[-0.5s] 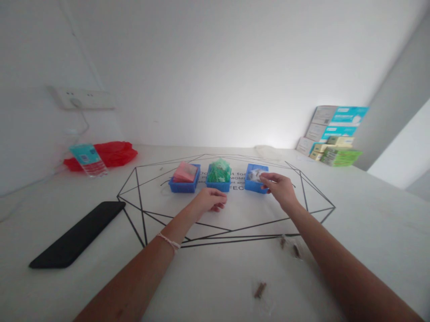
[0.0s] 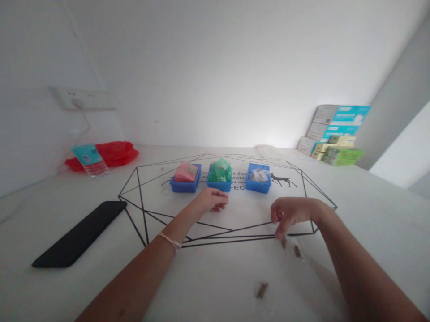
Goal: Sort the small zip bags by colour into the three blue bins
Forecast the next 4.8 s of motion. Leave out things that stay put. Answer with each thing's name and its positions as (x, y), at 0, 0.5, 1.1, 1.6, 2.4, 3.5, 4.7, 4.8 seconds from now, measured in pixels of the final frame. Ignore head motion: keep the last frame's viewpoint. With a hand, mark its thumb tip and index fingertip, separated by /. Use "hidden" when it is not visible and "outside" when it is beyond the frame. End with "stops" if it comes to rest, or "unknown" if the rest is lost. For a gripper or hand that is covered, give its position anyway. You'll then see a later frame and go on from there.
small clear zip bag with brown pieces: (284, 242) (277, 244) (238, 201) (239, 206) (236, 199) hidden hidden hidden
small clear zip bag with brown pieces: (297, 251) (297, 251) (297, 251) (297, 251) (297, 251) (297, 251) (269, 256) (254, 239)
right hand: (280, 239)/(278, 225) (267, 233)/(268, 232) (241, 198)/(244, 195) (240, 202)/(242, 203) (238, 204)/(240, 201) (280, 241)/(276, 224) (268, 245)/(267, 245) (257, 230)/(257, 229)

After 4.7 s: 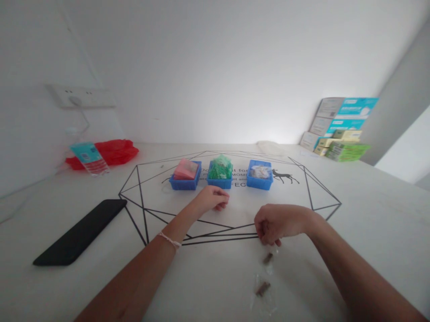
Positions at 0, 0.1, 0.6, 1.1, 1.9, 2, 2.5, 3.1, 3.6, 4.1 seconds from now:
small clear zip bag with brown pieces: (269, 257) (253, 238) (237, 201) (237, 197) (264, 173) (262, 171) hidden hidden hidden hidden
small clear zip bag with brown pieces: (263, 290) (263, 290) (263, 290) (263, 290) (263, 290) (263, 290) (261, 288) (240, 200) (237, 200) (237, 203)
left hand: (232, 200)/(229, 199) (233, 199)/(230, 200) (239, 203)/(233, 209) (236, 202)/(233, 198) (232, 199)/(230, 194) (232, 198)/(230, 194) (232, 200)/(230, 196) (237, 196)/(233, 202) stops
right hand: (269, 242)/(267, 243) (257, 227)/(258, 227) (241, 197)/(247, 199) (241, 193)/(242, 197) (265, 173)/(265, 170) (266, 173)/(266, 171) (262, 303)/(253, 273) (239, 197)/(244, 201) (238, 193)/(240, 198) (239, 203)/(241, 197)

